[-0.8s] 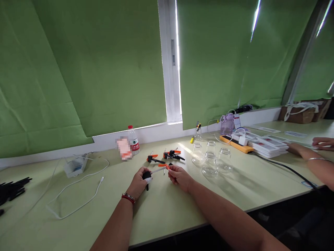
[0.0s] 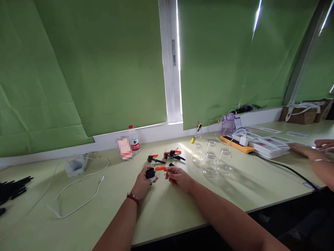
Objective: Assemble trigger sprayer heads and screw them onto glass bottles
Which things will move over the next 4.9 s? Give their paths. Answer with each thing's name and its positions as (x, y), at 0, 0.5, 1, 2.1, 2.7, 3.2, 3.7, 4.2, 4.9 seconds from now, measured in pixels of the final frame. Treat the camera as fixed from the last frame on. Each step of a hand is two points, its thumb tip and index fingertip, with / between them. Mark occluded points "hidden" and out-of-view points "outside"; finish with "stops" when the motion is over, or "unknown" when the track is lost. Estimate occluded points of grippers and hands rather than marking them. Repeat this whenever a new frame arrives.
black sprayer head body with dip tube: (150, 174) (153, 176) (155, 175) (155, 178) (145, 172) (149, 174) (154, 176) (161, 180) (165, 182)
orange trigger lever: (161, 169) (161, 170) (160, 170) (163, 175) (152, 167) (156, 170) (161, 171) (163, 174) (164, 177)
left hand: (157, 176)/(154, 169) (161, 180)/(158, 169) (161, 179)/(160, 169) (154, 170)/(159, 170) (143, 167)/(145, 165) (146, 168)/(149, 166) (152, 168)/(156, 169) (161, 173)/(166, 170) (164, 176)/(170, 174)
right hand: (168, 173)/(166, 172) (167, 175)/(165, 172) (166, 175)/(165, 172) (164, 180)/(161, 176) (170, 182)/(164, 181) (161, 192)/(156, 195) (161, 193)/(158, 194) (167, 174)/(162, 166) (166, 172)/(163, 166)

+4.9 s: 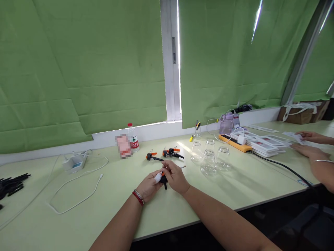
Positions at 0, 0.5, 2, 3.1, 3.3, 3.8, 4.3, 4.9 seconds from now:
black sprayer head body with dip tube: (163, 179) (163, 180) (160, 179) (155, 181) (150, 173) (150, 172) (146, 170) (147, 171)
orange trigger lever: (163, 174) (163, 175) hidden (160, 173) (156, 169) (154, 167) (149, 164) (151, 163)
black sprayer handle piece: (172, 164) (172, 164) (172, 164) (172, 163) (172, 163) (172, 163) (172, 163) (163, 174)
left hand: (163, 173)/(169, 171) (162, 173)/(168, 172) (162, 173)/(166, 173) (162, 176)/(161, 173) (157, 171)/(155, 170) (157, 170)/(153, 172) (152, 167)/(150, 168) (153, 167)/(151, 168)
right hand: (165, 169)/(162, 163) (164, 169)/(160, 164) (163, 175)/(154, 172) (165, 176)/(156, 168) (174, 165)/(168, 160) (173, 165)/(173, 166) (173, 164)/(172, 164) (166, 175)/(164, 174)

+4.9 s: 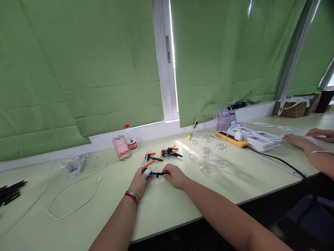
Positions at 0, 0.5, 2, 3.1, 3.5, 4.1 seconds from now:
black sprayer head body with dip tube: (146, 172) (147, 172) (149, 164) (154, 169) (156, 172) (156, 173)
left hand: (151, 167)/(150, 169) (155, 177)/(151, 169) (155, 177)/(150, 160) (165, 186)/(156, 157) (165, 184)/(158, 158) (163, 182)/(157, 157)
right hand: (165, 175)/(163, 174) (166, 176)/(162, 175) (159, 180)/(158, 179) stops

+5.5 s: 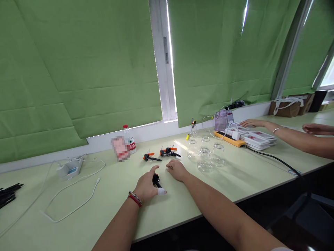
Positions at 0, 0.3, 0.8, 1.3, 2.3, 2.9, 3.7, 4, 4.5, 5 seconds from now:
black sprayer head body with dip tube: (156, 180) (156, 180) (156, 180) (155, 180) (155, 181) (155, 181) (159, 184) stops
left hand: (164, 191)/(159, 167) (163, 192)/(159, 167) (164, 193)/(160, 169) (163, 193)/(160, 169) (162, 192)/(160, 170) (161, 192)/(161, 169) (159, 179)/(166, 169) (160, 179)/(168, 169) (161, 181)/(169, 171) (161, 181)/(169, 173)
right hand: (168, 170)/(166, 169) (168, 170)/(166, 171) (168, 172)/(167, 173) (164, 172)/(162, 171) (161, 182)/(157, 183) (161, 183)/(154, 185) (161, 179)/(159, 178) (161, 182)/(160, 180) stops

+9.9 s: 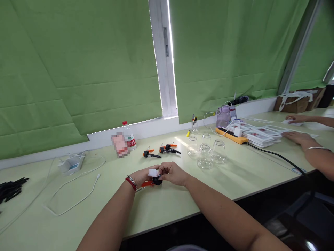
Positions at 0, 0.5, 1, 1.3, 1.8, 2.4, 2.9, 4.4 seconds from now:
black sprayer head body with dip tube: (157, 181) (157, 181) (158, 180) (157, 181) (157, 181) (155, 166) (155, 164) (137, 160)
orange trigger lever: (147, 184) (147, 183) (147, 184) (146, 184) (147, 185) hidden hidden (138, 156)
black sprayer handle piece: hidden hidden hidden hidden hidden (158, 170) (159, 169) (146, 161)
left hand: (160, 175)/(165, 170) (159, 175)/(165, 170) (159, 175)/(165, 171) (159, 175)/(165, 172) (158, 177)/(164, 174) (162, 175)/(158, 156) (164, 178)/(156, 154) (134, 166)/(140, 158)
right hand: (159, 180)/(160, 176) (160, 179)/(159, 176) (160, 179)/(158, 175) (159, 179)/(159, 175) (159, 180)/(159, 176) (160, 167)/(162, 170) (158, 176)/(165, 178) (163, 177)/(160, 174)

